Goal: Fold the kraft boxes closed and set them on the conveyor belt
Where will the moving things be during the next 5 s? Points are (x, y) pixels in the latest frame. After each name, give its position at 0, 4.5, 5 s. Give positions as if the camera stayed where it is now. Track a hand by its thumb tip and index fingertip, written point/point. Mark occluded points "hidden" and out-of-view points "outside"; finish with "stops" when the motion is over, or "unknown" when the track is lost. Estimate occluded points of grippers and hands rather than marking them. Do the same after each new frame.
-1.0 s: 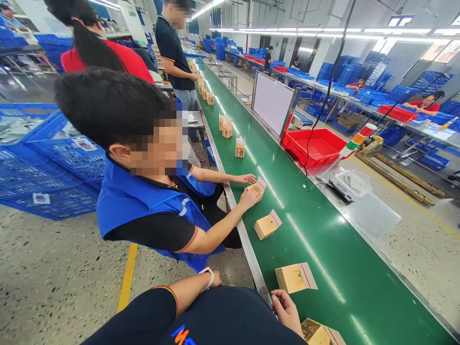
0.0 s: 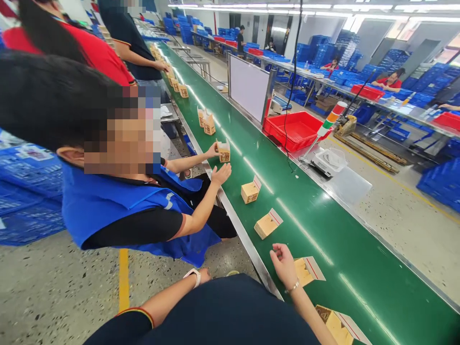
left hand: (216, 166)/(227, 166) (240, 187)/(250, 189) (241, 188)/(246, 187)
right hand: (271, 250)/(271, 248) (259, 271)/(256, 269) (259, 271)/(256, 269)

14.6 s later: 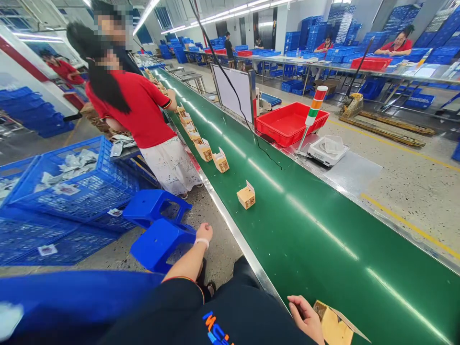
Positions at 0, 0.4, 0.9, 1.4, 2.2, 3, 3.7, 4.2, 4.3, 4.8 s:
small kraft box: (221, 161) (221, 161) (219, 167) (218, 174) (223, 177) (228, 187) (231, 180) stops
small kraft box: (204, 149) (204, 149) (204, 149) (204, 149) (204, 149) (204, 149) (204, 149) (209, 153) (212, 157) (216, 163)
left hand: (211, 227)/(211, 225) (221, 178)/(210, 170) unknown
right hand: (289, 303)/(284, 301) (275, 271)/(276, 271) (234, 254)/(232, 248) (225, 215)/(226, 211) (230, 199)/(229, 205) (242, 209)/(249, 211) (255, 223)/(263, 223) (233, 201)/(240, 191) (232, 203)/(239, 195) (241, 204)/(239, 209)

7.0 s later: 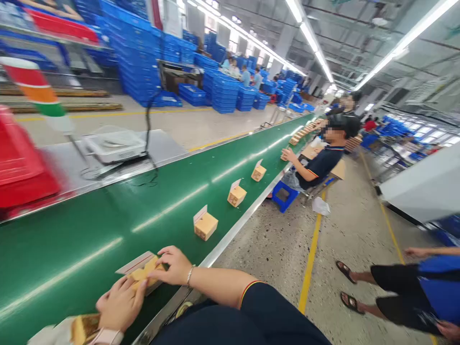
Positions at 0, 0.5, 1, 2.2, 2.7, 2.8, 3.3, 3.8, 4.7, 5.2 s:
small kraft box: (144, 272) (148, 252) (216, 215) stops
small kraft box: (70, 332) (70, 332) (70, 332) (151, 251) (168, 247) (171, 247) (181, 240) (179, 240) (192, 226) (208, 213)
right hand: (141, 281)/(148, 274) (138, 254)/(154, 258) (177, 251)/(188, 237) (169, 264)/(163, 254) unknown

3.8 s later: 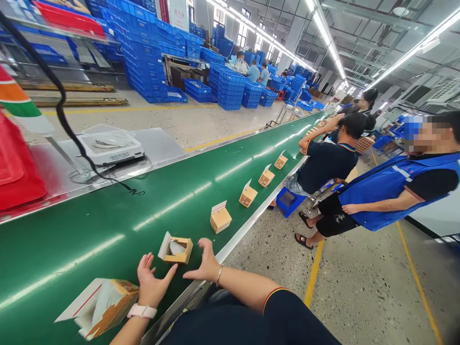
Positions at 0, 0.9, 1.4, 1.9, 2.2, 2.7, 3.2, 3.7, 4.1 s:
small kraft box: (176, 249) (188, 237) (205, 227) (214, 215) (242, 186) stops
small kraft box: (103, 306) (103, 306) (103, 306) (103, 306) (103, 306) (187, 232) (197, 232) (207, 220) (209, 217)
left hand: (179, 260)/(157, 251) (192, 245)/(192, 241) (189, 230)/(182, 230) (200, 222)/(196, 221) (213, 248)/(212, 248) (197, 245)/(187, 231) (202, 243)/(201, 235) (210, 236)/(209, 225) (204, 235)/(203, 220)
right hand: (182, 280)/(194, 244) (191, 246)/(194, 243) (191, 233)/(201, 228) (203, 226)/(209, 220) (222, 221)/(225, 215) (198, 241)/(184, 229) (201, 244)/(199, 240) (214, 234)/(201, 223) (215, 233)/(204, 218)

